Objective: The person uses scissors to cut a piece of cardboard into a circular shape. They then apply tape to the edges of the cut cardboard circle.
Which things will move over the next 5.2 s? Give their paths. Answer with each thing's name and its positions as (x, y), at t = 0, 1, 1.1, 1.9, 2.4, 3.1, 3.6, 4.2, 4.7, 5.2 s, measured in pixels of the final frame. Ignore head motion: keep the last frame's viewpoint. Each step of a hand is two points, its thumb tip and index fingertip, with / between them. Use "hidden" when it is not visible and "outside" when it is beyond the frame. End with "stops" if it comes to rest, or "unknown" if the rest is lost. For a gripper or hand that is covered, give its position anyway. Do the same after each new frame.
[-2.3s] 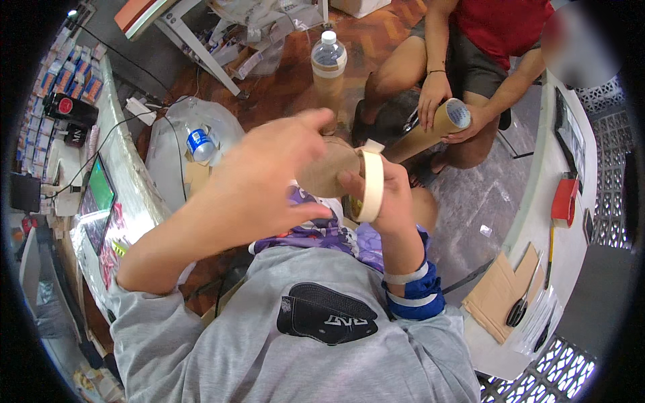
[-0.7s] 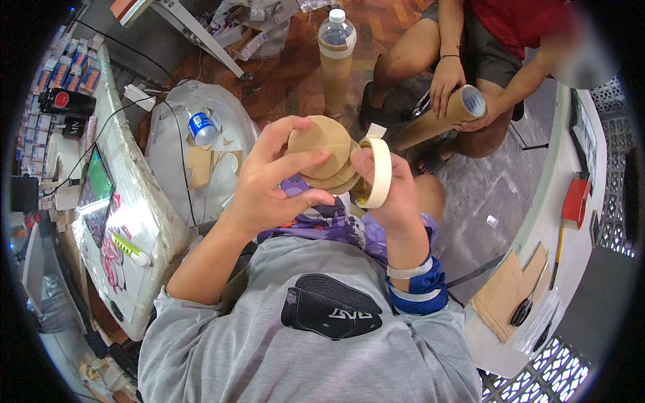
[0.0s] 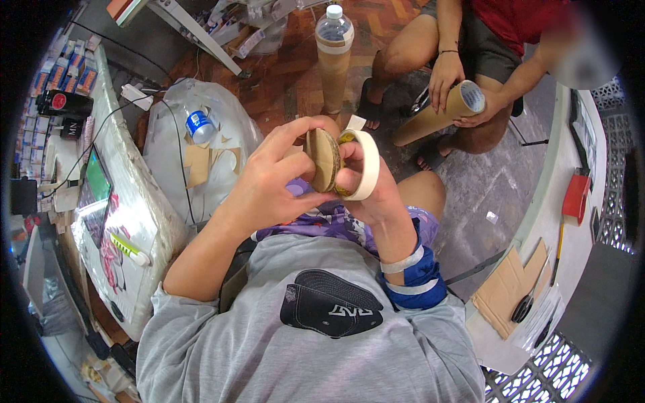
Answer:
stack of cardboard circles: (324, 160) (324, 164) (326, 163) (300, 142) (304, 155) (305, 163) (304, 173) (302, 174) (301, 174) (308, 164)
roll of masking tape: (359, 165) (361, 169) (364, 168) (358, 169) (348, 153) (328, 148) (330, 152) (326, 155) (325, 155) (338, 145)
left hand: (327, 199)/(308, 178) (311, 187)/(308, 173) (314, 187)/(308, 168) (296, 146)/(295, 137) (301, 165)/(295, 149) (308, 173)/(300, 162) (286, 170)/(300, 165) (286, 168)/(310, 167) (279, 170)/(311, 171) (307, 187)/(299, 168)
right hand: (337, 172)/(337, 160) (327, 170)/(329, 162) (329, 168)/(331, 160) (374, 160)/(371, 153) (328, 180)/(343, 127) (305, 189)/(317, 135) (302, 201)/(313, 142) (298, 202)/(311, 142) (297, 203)/(311, 141) (305, 190)/(324, 136)

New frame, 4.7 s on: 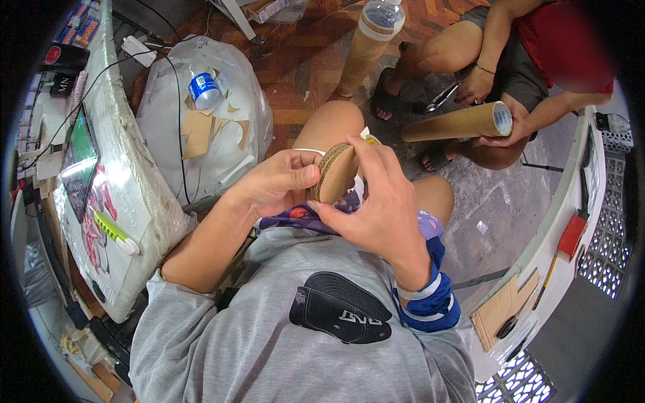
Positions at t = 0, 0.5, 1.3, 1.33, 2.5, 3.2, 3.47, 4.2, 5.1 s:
stack of cardboard circles: (336, 172) (344, 162) (357, 132) (356, 127) (323, 101) (331, 99) (335, 109) (341, 139) (337, 149)
roll of masking tape: (367, 156) (381, 146) (349, 184) (349, 182) (397, 135) (371, 150) (379, 154) (358, 181) (352, 189)
left hand: (315, 166)/(343, 168) (342, 188)/(331, 163) (342, 165)/(335, 142) (343, 165)/(336, 141) (313, 125)/(300, 116) (323, 120)/(309, 107) (324, 128)/(311, 117) (331, 153)/(318, 141) (334, 157)/(324, 148)
right hand: (325, 204)/(354, 137) (334, 189)/(367, 133) (345, 153)/(345, 139) (346, 151)/(346, 139) (396, 132)/(398, 112) (368, 163)/(379, 140) (367, 152)/(374, 131) (364, 172)/(365, 157) (350, 167)/(352, 166)

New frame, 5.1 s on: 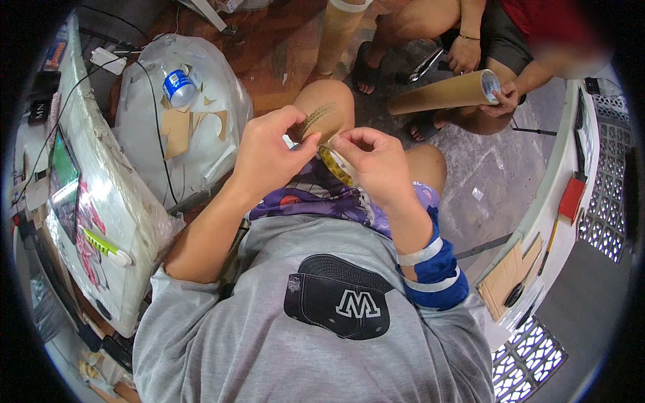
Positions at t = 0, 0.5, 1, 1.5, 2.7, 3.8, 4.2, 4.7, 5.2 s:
stack of cardboard circles: (317, 125) (318, 126) (331, 116) (334, 124) (362, 110) (374, 125) (362, 131) (366, 135) (431, 57)
roll of masking tape: (339, 165) (328, 171) (323, 176) (348, 168) (344, 173) (331, 162) (319, 195) (347, 181) (371, 136)
left hand: (315, 134)/(304, 125) (312, 131)/(302, 120) (322, 122)/(319, 119) (324, 133)/(315, 118) (366, 156)/(352, 108) (363, 150)/(351, 147) (353, 151)/(345, 160) (347, 133)/(350, 125) (375, 100)/(388, 13)
right hand: (334, 143)/(336, 142) (325, 141)/(330, 143) (346, 158)/(347, 157) (354, 133)/(359, 130) (369, 104)/(374, 90) (391, 116)/(380, 111) (374, 123)/(373, 118) (373, 129)/(383, 112) (439, 71)/(456, 26)

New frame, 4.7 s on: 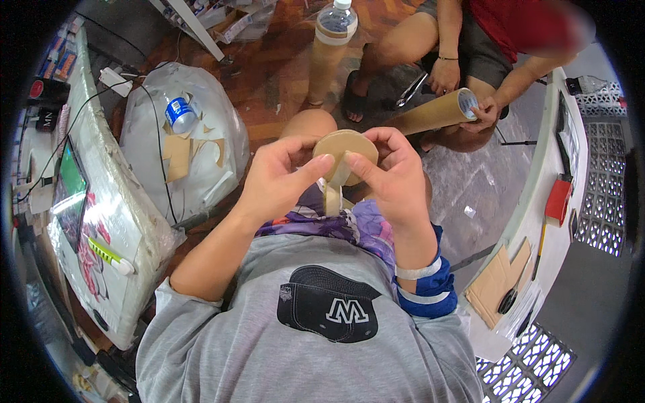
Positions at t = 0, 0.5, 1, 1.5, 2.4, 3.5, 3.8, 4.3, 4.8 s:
stack of cardboard circles: (346, 158) (380, 88) (411, 101) (404, 123) (351, 213) (349, 218) (338, 201) (322, 157) (321, 165)
roll of masking tape: (331, 199) (335, 155) (380, 200) (359, 210) (319, 266) (331, 258) (327, 245) hidden hidden
left hand: (329, 157)/(332, 150) (338, 127)/(344, 57) (337, 148)/(410, 51) (368, 144)/(349, 47) (344, 229)/(354, 196) (343, 232)/(351, 208) (335, 218)/(334, 196) (328, 173)/(315, 166) (329, 180)/(320, 167)
right hand: (351, 152)/(361, 137) (386, 98)/(401, 58) (387, 107)/(406, 68) (408, 131)/(427, 87) (383, 263)/(355, 155) (361, 270)/(345, 186) (348, 248)/(349, 163) (324, 194)/(315, 130) (330, 191)/(327, 133)

